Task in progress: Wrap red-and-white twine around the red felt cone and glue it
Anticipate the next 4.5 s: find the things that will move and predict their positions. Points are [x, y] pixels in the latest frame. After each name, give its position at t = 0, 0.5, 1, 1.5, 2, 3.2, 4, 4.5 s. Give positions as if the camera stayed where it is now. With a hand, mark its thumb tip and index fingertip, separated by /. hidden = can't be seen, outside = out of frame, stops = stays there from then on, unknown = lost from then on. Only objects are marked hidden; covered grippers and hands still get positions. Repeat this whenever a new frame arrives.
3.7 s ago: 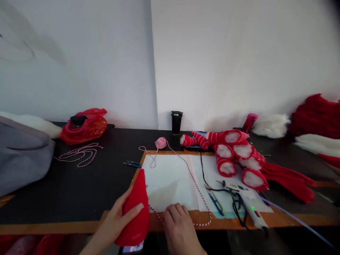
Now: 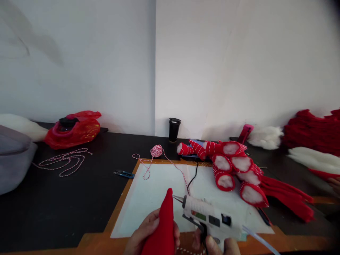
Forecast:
red felt cone: [164, 228] [164, 228] [152, 226] [121, 222] [142, 236] [154, 236] [135, 236] [123, 237]
white hot glue gun: hidden hidden [235, 205] [239, 212] stops
red-and-white twine: [184, 178] [184, 178] [184, 178] [184, 178] [183, 193] [170, 183] [153, 195] [143, 199]
left hand: [159, 214]/[168, 225] [162, 212]/[173, 222] [151, 210]/[161, 208] [126, 199]/[132, 190] [152, 214]/[152, 204] [151, 223]/[165, 204] [128, 219]/[133, 200] [118, 218]/[125, 194]

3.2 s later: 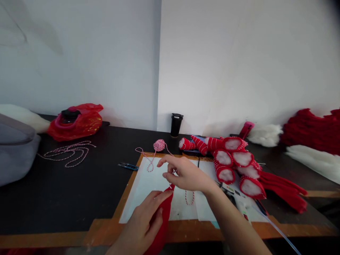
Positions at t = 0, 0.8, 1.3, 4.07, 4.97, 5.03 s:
red felt cone: [162, 221] [144, 221] [133, 222] [158, 212] [185, 207] [186, 207]
red-and-white twine: [176, 174] [160, 185] [151, 188] [174, 197] [163, 186] [163, 186]
left hand: [158, 210]/[172, 193] [137, 206]/[140, 190] [128, 204]/[133, 184] [159, 196]/[160, 203] [161, 188]/[158, 197] [163, 189]/[160, 198]
right hand: [167, 175]/[159, 169] [161, 185]/[160, 189] [156, 191]/[153, 196] [167, 218]/[164, 223] [188, 209]/[184, 186] [189, 209]/[184, 189]

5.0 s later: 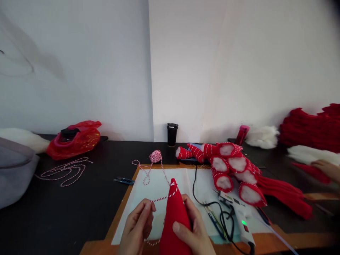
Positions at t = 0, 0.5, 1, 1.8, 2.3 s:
red felt cone: [175, 221] [169, 224] [167, 224] [165, 225] [180, 222]
red-and-white twine: [155, 200] [162, 201] [167, 206] [153, 208] [157, 217]
left hand: [154, 203]/[153, 213] [162, 206]/[162, 218] [166, 210]/[165, 222] [161, 218]/[157, 208] [151, 216]/[152, 223]
right hand: [177, 223]/[175, 201] [178, 213]/[172, 198] unknown

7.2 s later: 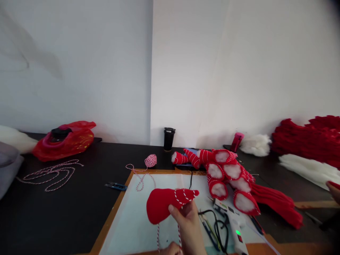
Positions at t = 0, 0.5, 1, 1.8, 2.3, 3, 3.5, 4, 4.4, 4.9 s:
red felt cone: [167, 202] [167, 201] [170, 208] [168, 232] [176, 201] [181, 214] [180, 226] [179, 221] [176, 226] [181, 204]
red-and-white twine: hidden hidden [164, 223] [158, 208] [171, 230] [172, 211] [168, 210] [153, 207] [154, 206] [165, 224]
right hand: [171, 206]/[178, 195] [174, 204]/[180, 195] [178, 205]/[182, 197] [186, 208]/[177, 203] [194, 199]/[190, 191] [191, 213]/[191, 197] [198, 211]/[195, 198] [197, 206]/[195, 197] [196, 207]/[192, 197] [198, 195]/[197, 190]

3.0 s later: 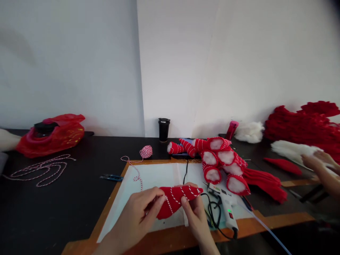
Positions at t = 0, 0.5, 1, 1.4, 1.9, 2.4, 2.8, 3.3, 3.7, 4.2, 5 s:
red felt cone: [175, 198] [174, 209] [173, 205] [171, 210] [176, 190] [181, 190] [178, 202] [185, 213] [191, 214] [197, 227] [162, 214]
red-and-white twine: [166, 197] [162, 196] [147, 194] [149, 193] [160, 209] [161, 205] [163, 200] [168, 216] [175, 229] [182, 248] [158, 220]
left hand: [163, 199]/[163, 207] [161, 192]/[159, 205] [140, 192]/[141, 202] [145, 188]/[145, 198] [166, 213]/[167, 217] unknown
right hand: [184, 197]/[185, 183] [192, 194]/[189, 183] [190, 191]/[189, 182] [189, 191]/[186, 182] [192, 181]/[191, 177] [194, 183]/[195, 179] [192, 188]/[191, 180] [190, 183]/[183, 179] [187, 195]/[191, 187] [184, 196]/[184, 182] [181, 228]/[183, 218]

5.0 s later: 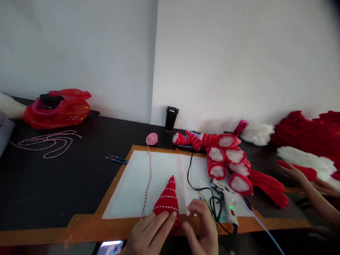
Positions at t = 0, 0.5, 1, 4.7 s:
red-and-white twine: [164, 208] [169, 216] [170, 219] [169, 208]
left hand: [166, 226]/[174, 216] [159, 216]/[168, 212] [155, 228]/[167, 219] [161, 222]/[170, 222]
right hand: [186, 218]/[188, 208] [182, 224]/[179, 224] [185, 231]/[183, 217] unknown

